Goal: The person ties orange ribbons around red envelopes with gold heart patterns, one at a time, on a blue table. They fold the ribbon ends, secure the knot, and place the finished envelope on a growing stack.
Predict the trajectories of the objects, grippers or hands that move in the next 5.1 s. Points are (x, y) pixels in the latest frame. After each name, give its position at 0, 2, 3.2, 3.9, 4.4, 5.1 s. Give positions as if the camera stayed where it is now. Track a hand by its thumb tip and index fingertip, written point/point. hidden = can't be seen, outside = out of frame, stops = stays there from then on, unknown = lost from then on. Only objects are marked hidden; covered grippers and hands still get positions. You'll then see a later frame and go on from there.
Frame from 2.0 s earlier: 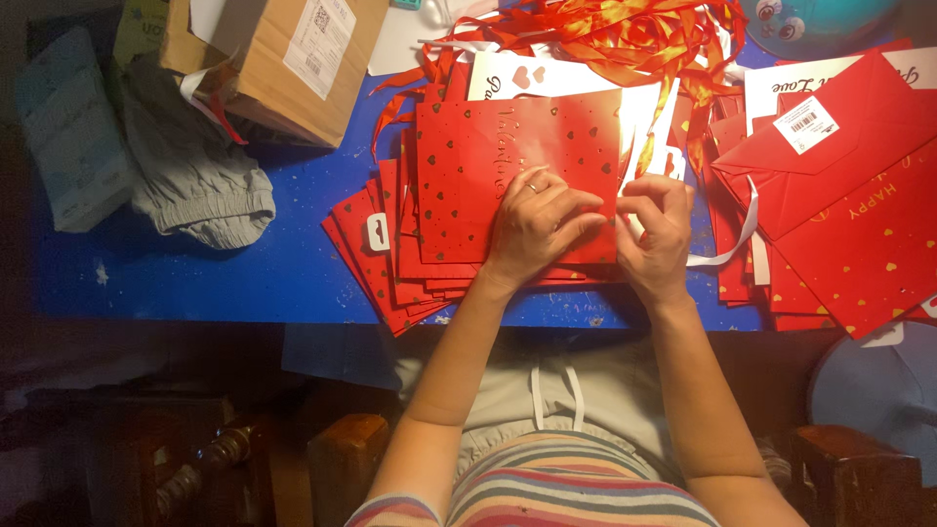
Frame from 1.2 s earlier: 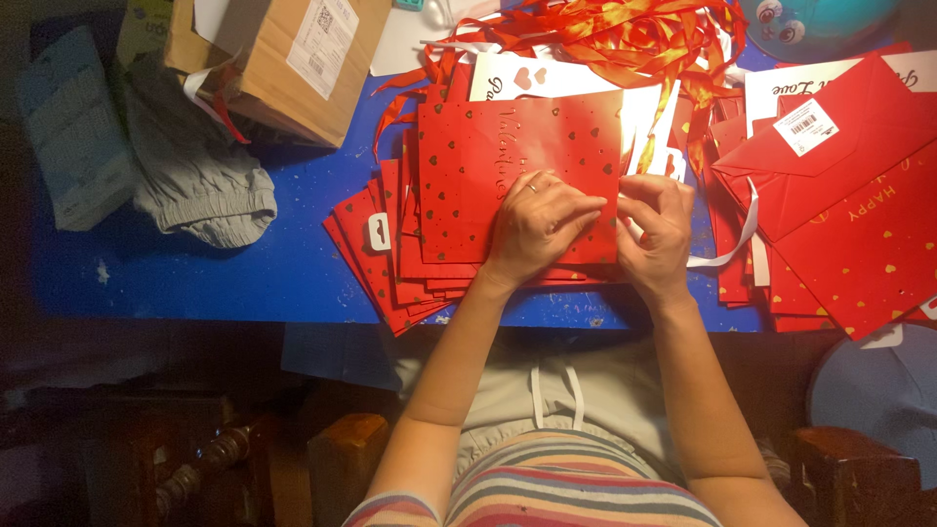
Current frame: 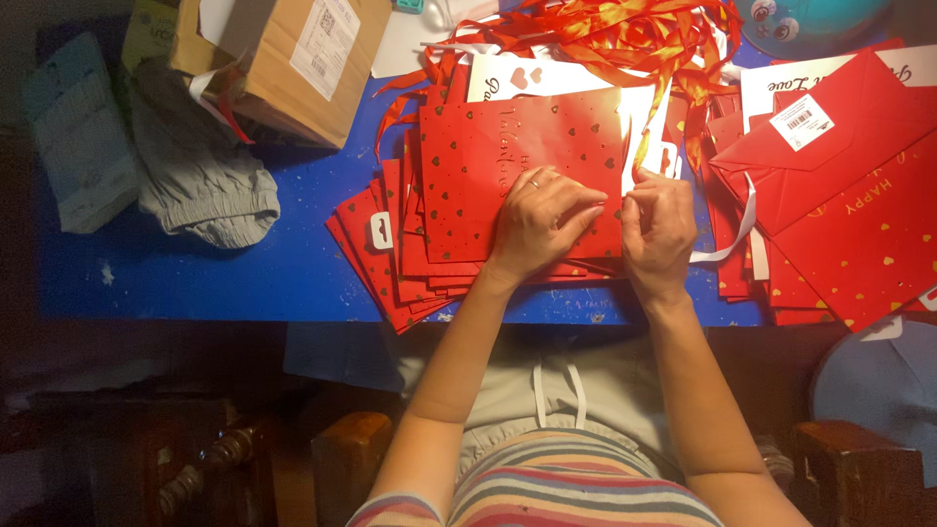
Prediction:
left hand: (599, 212)/(597, 199) (582, 174)/(579, 141) (584, 161)/(584, 147) (603, 182)/(585, 177) (603, 184)/(583, 181) (581, 183)/(569, 189)
right hand: (630, 198)/(634, 200) (663, 67)/(661, 57) (642, 169)/(627, 149) (606, 181)/(600, 160) (608, 179)/(603, 169) (619, 169)/(615, 163)

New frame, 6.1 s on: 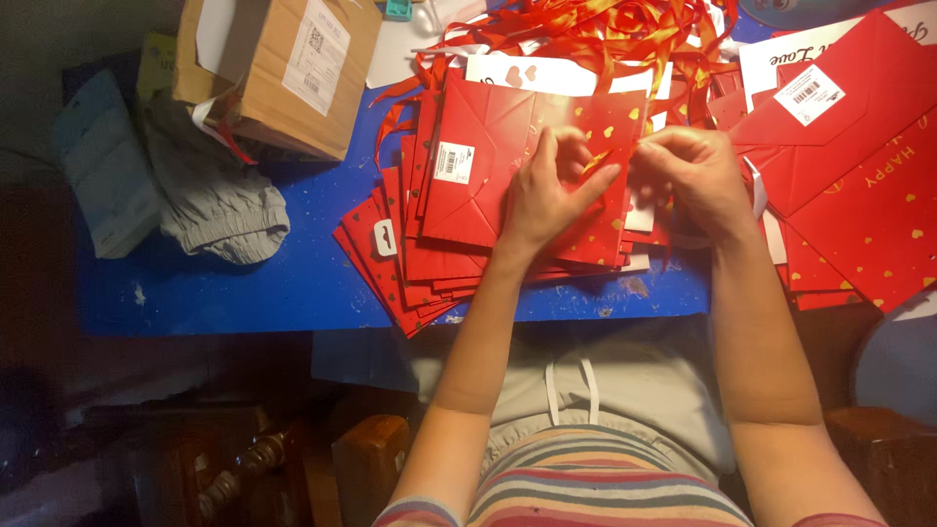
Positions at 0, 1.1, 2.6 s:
red-orange satin ribbon: (600, 158) (591, 174) (594, 155)
left hand: (611, 167)/(581, 147) (615, 155)/(610, 141) (608, 148)/(599, 139)

